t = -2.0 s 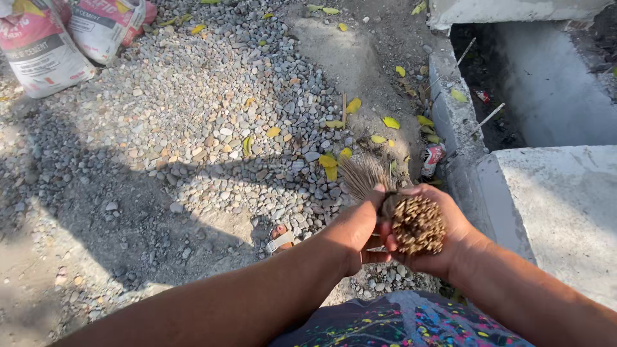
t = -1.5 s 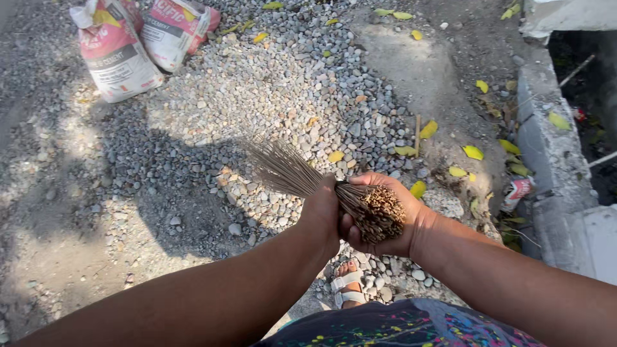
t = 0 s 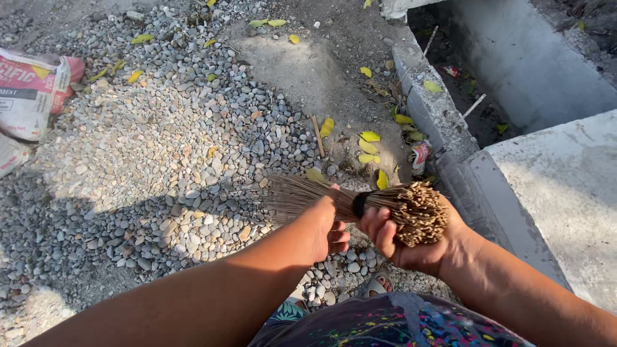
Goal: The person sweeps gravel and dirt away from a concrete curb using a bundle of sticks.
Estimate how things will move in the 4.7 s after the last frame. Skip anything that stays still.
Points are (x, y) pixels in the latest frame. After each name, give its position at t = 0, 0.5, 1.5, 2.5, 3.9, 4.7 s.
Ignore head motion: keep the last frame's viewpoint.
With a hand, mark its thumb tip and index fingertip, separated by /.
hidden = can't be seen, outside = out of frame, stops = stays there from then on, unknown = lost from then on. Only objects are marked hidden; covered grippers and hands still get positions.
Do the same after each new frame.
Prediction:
stick broom with black band: (364, 205) (413, 178) (425, 183) (353, 111) (484, 197) (512, 280)
left hand: (335, 184)/(344, 213) (383, 179)/(390, 202) (364, 183)/(373, 201) (348, 157)/(354, 178) (410, 160)/(410, 185) (446, 222)/(437, 239)
right hand: (393, 185)/(369, 204) (440, 168)/(418, 184) (455, 174)/(425, 195) (374, 92)/(354, 111) (500, 192)/(484, 193) (553, 292)/(520, 286)

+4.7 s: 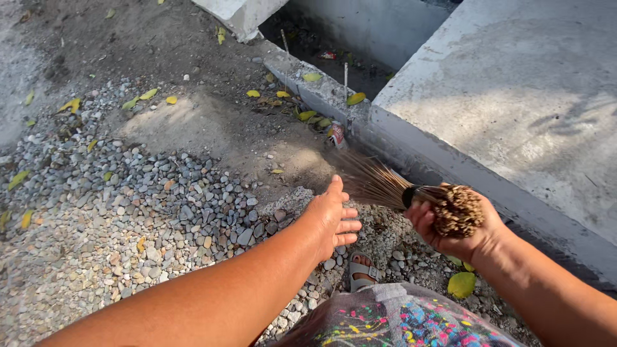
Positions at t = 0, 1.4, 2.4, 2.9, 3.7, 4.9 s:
stick broom with black band: (413, 197) outside outside outside (76, 305) outside
left hand: (337, 180)/(347, 197) outside (459, 319)/(455, 313) outside (23, 332)/(90, 315) outside/(42, 165)
right hand: (442, 189)/(419, 198) outside outside outside (40, 283)/(72, 302) outside/(4, 112)

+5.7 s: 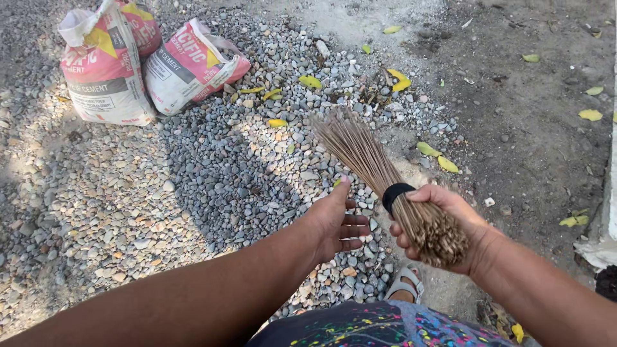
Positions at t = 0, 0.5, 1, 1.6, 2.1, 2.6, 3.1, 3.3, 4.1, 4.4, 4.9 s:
stick broom with black band: (396, 196) (490, 165) outside (521, 94) (502, 82) (586, 69) outside outside outside outside outside
left hand: (343, 180)/(358, 207) (466, 142)/(461, 169) outside (533, 86)/(523, 103) (510, 77)/(509, 85) (571, 59)/(545, 84) outside/(601, 109) outside/(612, 116) outside/(614, 56) outside outside
right hand: (414, 195)/(396, 210) (497, 160)/(486, 177) outside/(605, 190) (534, 86)/(516, 87) (515, 62)/(503, 63) (586, 69)/(565, 78) outside outside outside outside outside

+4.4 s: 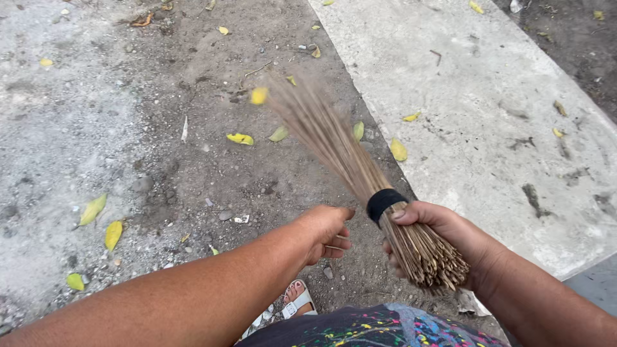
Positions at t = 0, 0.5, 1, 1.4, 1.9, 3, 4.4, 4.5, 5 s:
stick broom with black band: (384, 202) (475, 177) (550, 138) (584, 161) (527, 79) outside outside outside outside
left hand: (353, 210)/(347, 222) (383, 182)/(373, 194) (484, 135)/(463, 149) (487, 121)/(466, 138) (498, 69)/(488, 98) outside/(516, 33) outside/(606, 49) outside/(612, 41) outside
right hand: (402, 217)/(390, 228) (477, 160)/(462, 169) (563, 140)/(541, 153) (598, 143)/(577, 143) (543, 77)/(519, 94) outside outside outside outside

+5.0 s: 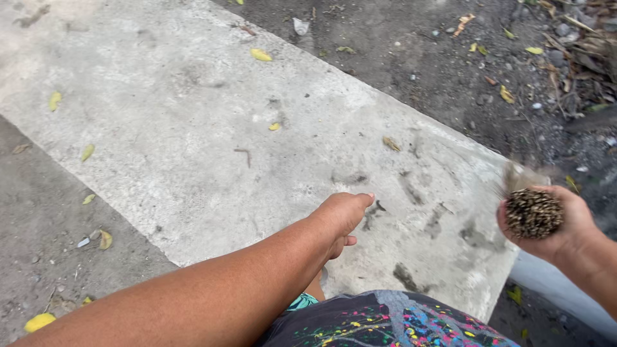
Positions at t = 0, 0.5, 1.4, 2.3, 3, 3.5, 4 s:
stick broom with black band: (530, 206) (281, 148) (215, 79) (175, 61) (55, 170) (97, 295) outside
left hand: (370, 197)/(357, 205) (272, 134)/(281, 155) (205, 86)/(216, 112) (175, 80)/(192, 102) (53, 176)/(93, 183) (100, 334)/(116, 290) (1, 321)/(49, 305)
right hand: (528, 187)/(510, 194) (284, 139)/(279, 160) (220, 62)/(226, 86) (174, 42)/(183, 67) (35, 154)/(59, 169) (39, 295)/(71, 282) outside

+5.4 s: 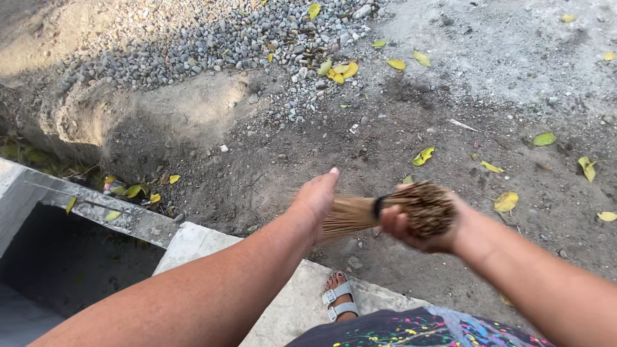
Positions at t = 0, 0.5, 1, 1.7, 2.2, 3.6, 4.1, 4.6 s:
stick broom with black band: (382, 209) (432, 162) (451, 118) (449, 88) (339, 18) outside outside outside
left hand: (333, 170)/(335, 176) (322, 141)/(323, 145) (338, 90)/(332, 95) (364, 29)/(359, 40) (291, 6)/(294, 19) outside outside outside
right hand: (400, 191)/(384, 209) (438, 156)/(424, 169) (472, 107)/(456, 117) (478, 79)/(455, 89) (349, 5)/(340, 19) outside outside outside

